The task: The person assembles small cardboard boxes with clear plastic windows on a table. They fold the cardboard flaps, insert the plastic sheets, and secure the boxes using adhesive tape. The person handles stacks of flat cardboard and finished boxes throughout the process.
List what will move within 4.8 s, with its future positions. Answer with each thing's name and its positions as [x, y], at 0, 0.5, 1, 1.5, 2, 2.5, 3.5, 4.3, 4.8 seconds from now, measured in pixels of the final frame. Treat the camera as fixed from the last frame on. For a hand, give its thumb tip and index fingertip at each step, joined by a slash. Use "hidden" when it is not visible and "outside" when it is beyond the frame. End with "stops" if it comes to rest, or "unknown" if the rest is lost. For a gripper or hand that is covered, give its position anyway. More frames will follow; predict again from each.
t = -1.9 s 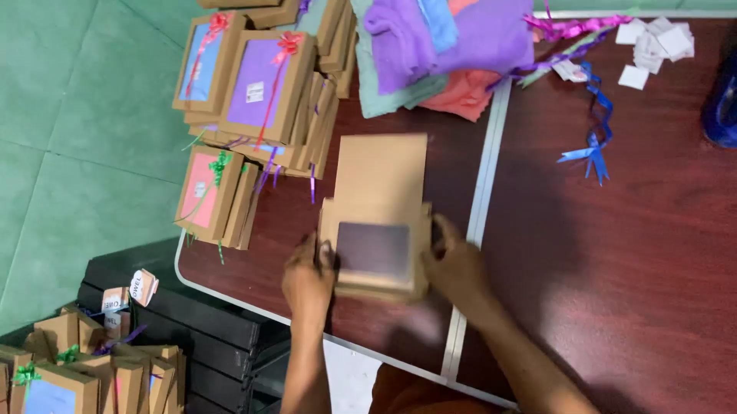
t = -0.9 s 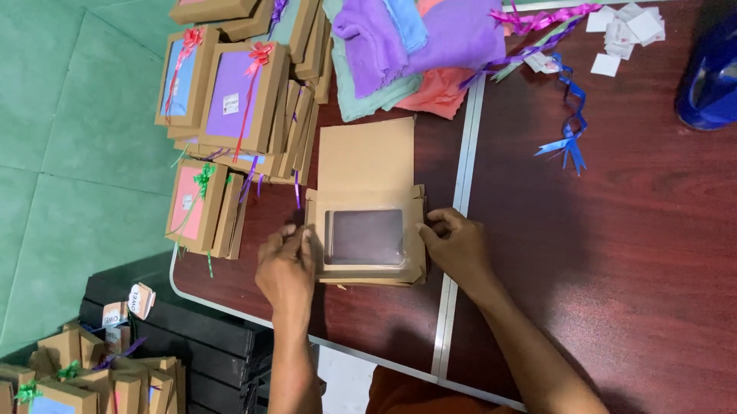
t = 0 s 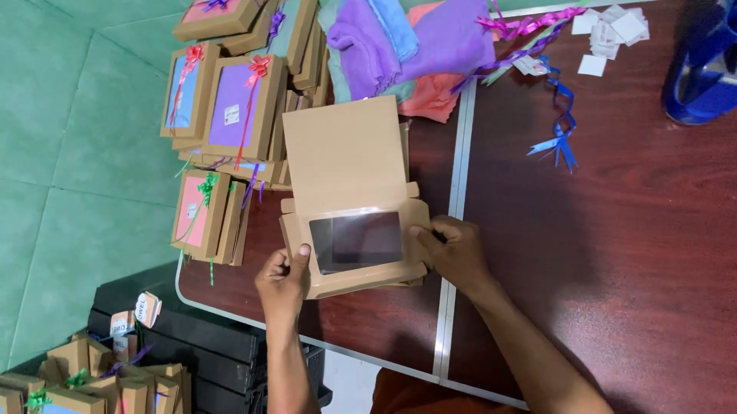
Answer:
flat cardboard box with clear window: [352, 198] [413, 167] [565, 229] [553, 189] [545, 187] [542, 185] [544, 188] [546, 186] [552, 184]
left hand: [304, 248]/[297, 273] [351, 249]/[343, 253] [494, 284]/[478, 259] [517, 283]/[513, 282] [511, 284]/[501, 276] [505, 283]/[492, 262] [488, 293]/[485, 270] [503, 257]/[505, 257] [517, 282]/[516, 265]
right hand: [416, 228]/[446, 247] [509, 246]/[507, 243] [627, 294]/[628, 298] [643, 260]/[662, 240] [565, 289]/[576, 290] [536, 279]/[570, 266] [594, 308]/[616, 284] [587, 276]/[581, 276] [529, 300]/[529, 277]

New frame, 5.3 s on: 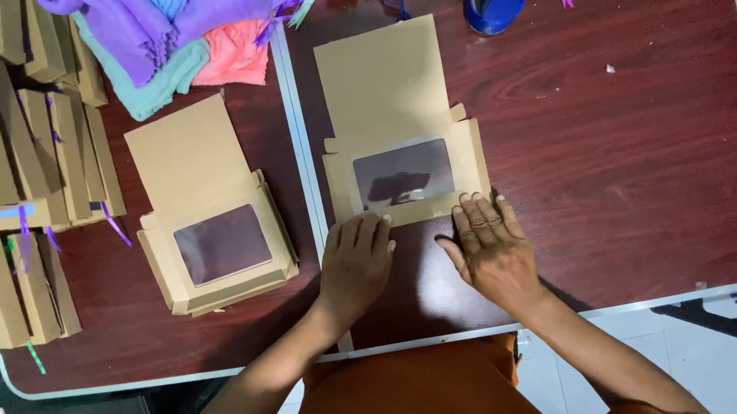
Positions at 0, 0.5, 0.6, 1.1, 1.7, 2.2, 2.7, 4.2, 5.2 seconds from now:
left hand: [395, 240]/[386, 220] [430, 265]/[408, 223] [418, 269]/[396, 226] [398, 254]/[387, 223] [397, 252]/[385, 224] [398, 245]/[386, 223] [384, 229]/[369, 197] [372, 244]/[363, 221] [433, 230]/[428, 235]
right hand: [441, 238]/[455, 212] [435, 236]/[454, 213] [435, 234]/[453, 213] [392, 255]/[387, 230] [416, 247]/[424, 219] [419, 241]/[433, 214] [426, 227]/[431, 196] [469, 212]/[487, 203] [490, 222]/[489, 213]

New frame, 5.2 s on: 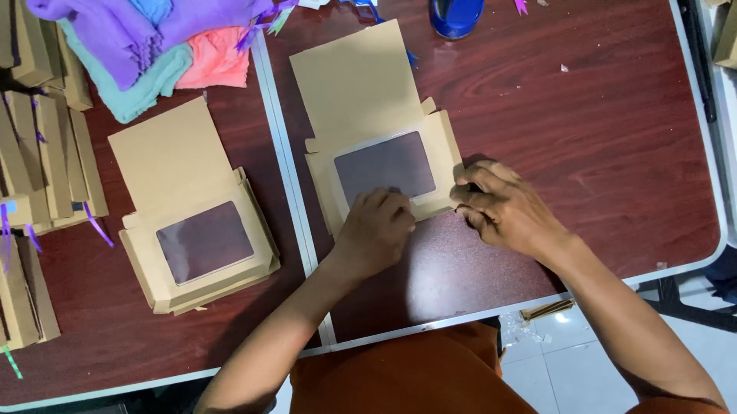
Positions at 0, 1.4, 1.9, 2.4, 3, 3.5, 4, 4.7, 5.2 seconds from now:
flat cardboard box with clear window: [372, 129] [383, 140] [383, 141] [385, 172] [377, 168] [378, 167] [378, 162] [374, 159] [381, 164]
left hand: [411, 220]/[406, 225] [439, 230]/[435, 225] [424, 220]/[414, 226] [368, 240]/[363, 234] [432, 230]/[425, 234] [440, 227]/[437, 217] [442, 219]/[430, 218] [462, 195]/[443, 185] [416, 229]/[411, 239]
right hand: [463, 211]/[462, 203] [467, 236]/[456, 218] [450, 239]/[460, 218] [494, 199]/[490, 185] [482, 217]/[470, 204] [468, 221]/[470, 201] [479, 203]/[481, 194] [484, 204]/[486, 193] [485, 188]/[474, 173]

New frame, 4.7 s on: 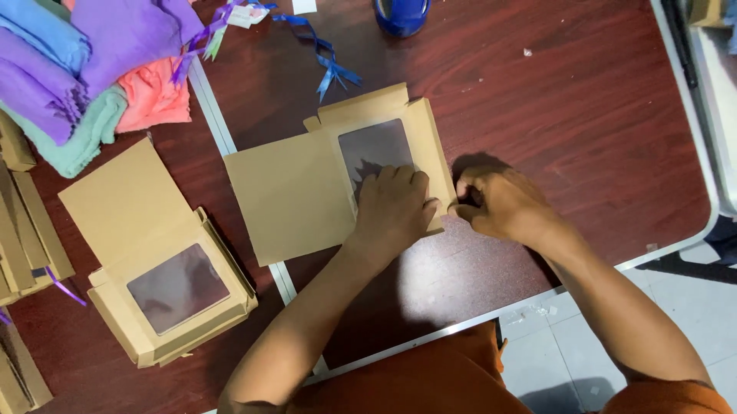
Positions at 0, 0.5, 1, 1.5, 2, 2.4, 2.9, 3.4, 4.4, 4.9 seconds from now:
flat cardboard box with clear window: [340, 178] [344, 187] [341, 151] [345, 149] [343, 148] [340, 155] [365, 177] [363, 192] [365, 184] [360, 183]
left hand: [437, 203]/[416, 194] [390, 251]/[387, 259] [343, 264]/[336, 261] [346, 256]/[332, 250] [336, 261]/[322, 238] [321, 250]/[297, 258] [339, 249]/[339, 251] [365, 265]/[362, 241] [366, 232]/[360, 229] [333, 169]/[323, 149]
right hand: [459, 212]/[461, 199] [456, 200]/[444, 183] [374, 257]/[378, 259] [371, 238]/[382, 240] [407, 225]/[427, 211] [425, 235]/[445, 203] [367, 281]/[361, 256] [439, 253]/[439, 230] [380, 241]/[393, 237] [397, 242]/[382, 221]

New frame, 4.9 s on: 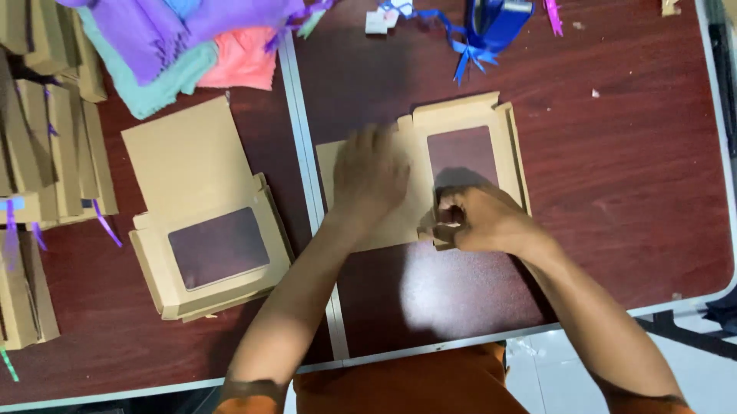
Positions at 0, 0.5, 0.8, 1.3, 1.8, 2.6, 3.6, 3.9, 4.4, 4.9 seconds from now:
flat cardboard box with clear window: [424, 177] [428, 177] [426, 177] [427, 191] [393, 193] [407, 194] [393, 156] [392, 148] [401, 148] [393, 140]
left hand: [399, 159]/[392, 139] [402, 153]/[405, 138] [404, 153]/[404, 138] [427, 133]/[413, 102] [307, 183]/[308, 185] [359, 240]/[372, 217] [350, 205]/[338, 201] [333, 198]/[335, 183] [380, 114]/[383, 106] [352, 117]/[362, 90]
right hand: [452, 239]/[435, 218] [431, 233]/[447, 229] [432, 229]/[450, 230] [429, 243]/[448, 239] [485, 236]/[520, 208] [476, 204]/[461, 203] [458, 183]/[459, 165] [446, 181]/[452, 164] [452, 189]/[452, 171] [445, 172]/[440, 143]

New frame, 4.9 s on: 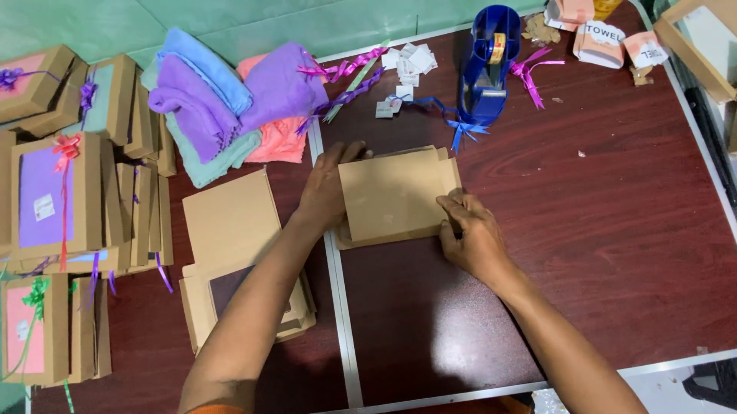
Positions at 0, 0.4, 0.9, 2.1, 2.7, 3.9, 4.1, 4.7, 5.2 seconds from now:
flat cardboard box with clear window: [397, 197] [399, 193] [399, 188] [398, 189] [394, 187] [409, 234] [406, 227] [397, 200] [395, 200]
left hand: [363, 178]/[371, 157] [366, 215]/[366, 190] [375, 223]/[359, 192] [390, 263]/[377, 237] [381, 253]/[374, 235] [372, 266]/[377, 265] [363, 265]/[374, 260] [379, 248]/[367, 237] [372, 250]/[363, 237]
right hand: [443, 223]/[437, 199] [437, 222]/[437, 204] [378, 256]/[382, 234] [423, 242]/[436, 224] [401, 244]/[412, 228] [455, 262]/[444, 241] [450, 274]/[443, 238] [407, 248]/[406, 248] [416, 259]/[433, 244]

